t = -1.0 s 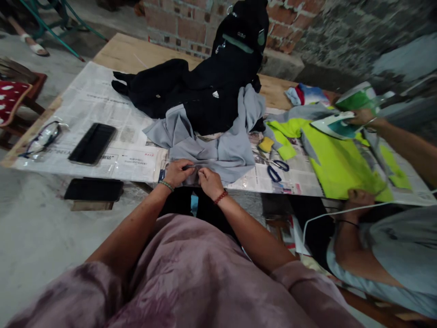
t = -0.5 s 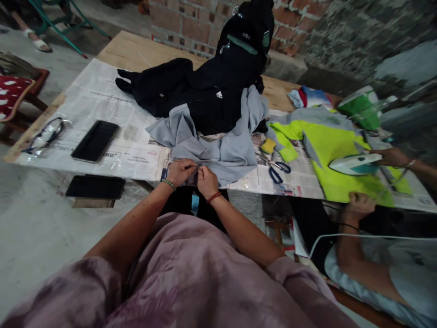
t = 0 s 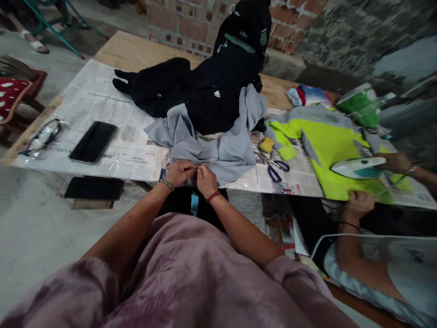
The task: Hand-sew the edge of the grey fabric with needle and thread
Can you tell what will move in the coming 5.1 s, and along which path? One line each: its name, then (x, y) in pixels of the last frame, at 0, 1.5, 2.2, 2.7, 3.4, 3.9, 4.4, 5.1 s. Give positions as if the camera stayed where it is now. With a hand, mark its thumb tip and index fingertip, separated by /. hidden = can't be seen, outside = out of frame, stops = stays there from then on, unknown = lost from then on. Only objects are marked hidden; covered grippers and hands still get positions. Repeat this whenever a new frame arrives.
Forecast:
sewing needle with thread: (197, 167) (196, 174) (196, 175) (196, 175) (198, 173) (198, 173) (198, 173) (204, 175)
left hand: (194, 170)/(196, 170) (174, 166)/(176, 163) (184, 170)/(186, 170) (190, 174)/(192, 168) (196, 176)/(197, 177) (196, 171)/(197, 172) (194, 176)/(198, 171) (195, 172)/(196, 171)
right hand: (198, 170)/(194, 170) (197, 177)/(194, 179) (197, 177)/(194, 180) (198, 177)/(195, 180) (199, 177)/(196, 179) (199, 176)/(196, 179) (200, 176)/(196, 176) (209, 177)/(204, 173)

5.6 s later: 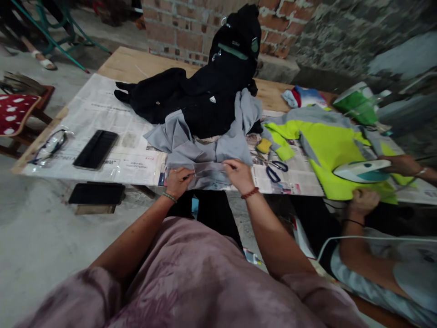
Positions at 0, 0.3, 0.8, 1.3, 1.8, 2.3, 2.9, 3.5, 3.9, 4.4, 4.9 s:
sewing needle with thread: (222, 163) (194, 170) (196, 169) (195, 169) (195, 169) (198, 158) (250, 112) (325, 68) (309, 93) (225, 163) hidden
right hand: (223, 166)/(220, 165) (194, 169)/(193, 171) (198, 165)/(198, 167) (195, 166)/(197, 165) (198, 164)/(200, 163) (200, 154)/(202, 153) (256, 111)/(250, 112) (349, 51)/(336, 55) (322, 87)/(315, 83) (227, 166)/(222, 163) (236, 164)/(232, 160)

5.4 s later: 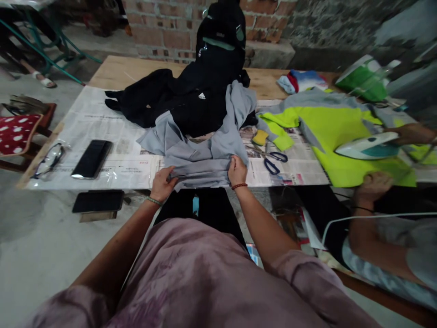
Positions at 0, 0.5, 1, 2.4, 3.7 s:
left hand: (176, 178)/(175, 169) (175, 179)/(171, 164) (176, 180)/(183, 173) (190, 175)/(190, 174) (191, 176)/(190, 174)

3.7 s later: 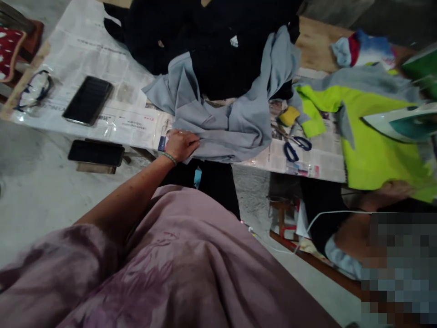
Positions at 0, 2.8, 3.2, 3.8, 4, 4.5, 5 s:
grey fabric garment: (222, 125) (223, 124) (219, 121) (218, 115) (217, 115) (216, 113) (213, 113)
sewing needle with thread: hidden hidden (270, 166) (232, 136) (225, 144) (243, 127) (206, 129)

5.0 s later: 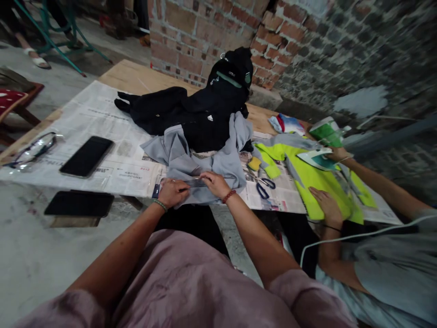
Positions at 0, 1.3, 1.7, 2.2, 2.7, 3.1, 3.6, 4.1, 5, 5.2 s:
sewing needle with thread: (199, 177) (192, 180) (194, 183) (197, 184) (196, 184) stops
right hand: (203, 180)/(199, 180) (193, 182)/(191, 180) (193, 178)/(195, 183) (196, 177)/(199, 183) (195, 179)/(198, 185) (194, 181)/(196, 187) (194, 183)/(197, 189) (192, 184)/(196, 188) stops

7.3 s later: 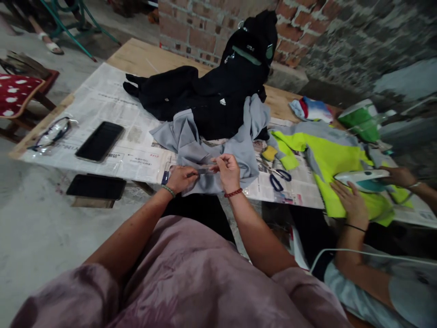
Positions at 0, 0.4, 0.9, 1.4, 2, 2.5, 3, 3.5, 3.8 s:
sewing needle with thread: (214, 159) (211, 160) (210, 158) (243, 136) (335, 88) (220, 170) (200, 179) stops
right hand: (217, 157)/(220, 158) (215, 156)/(215, 156) (213, 158)/(212, 156) (248, 136)/(243, 136) (348, 85)/(337, 85) (224, 170)/(220, 171) (203, 183)/(199, 185) stops

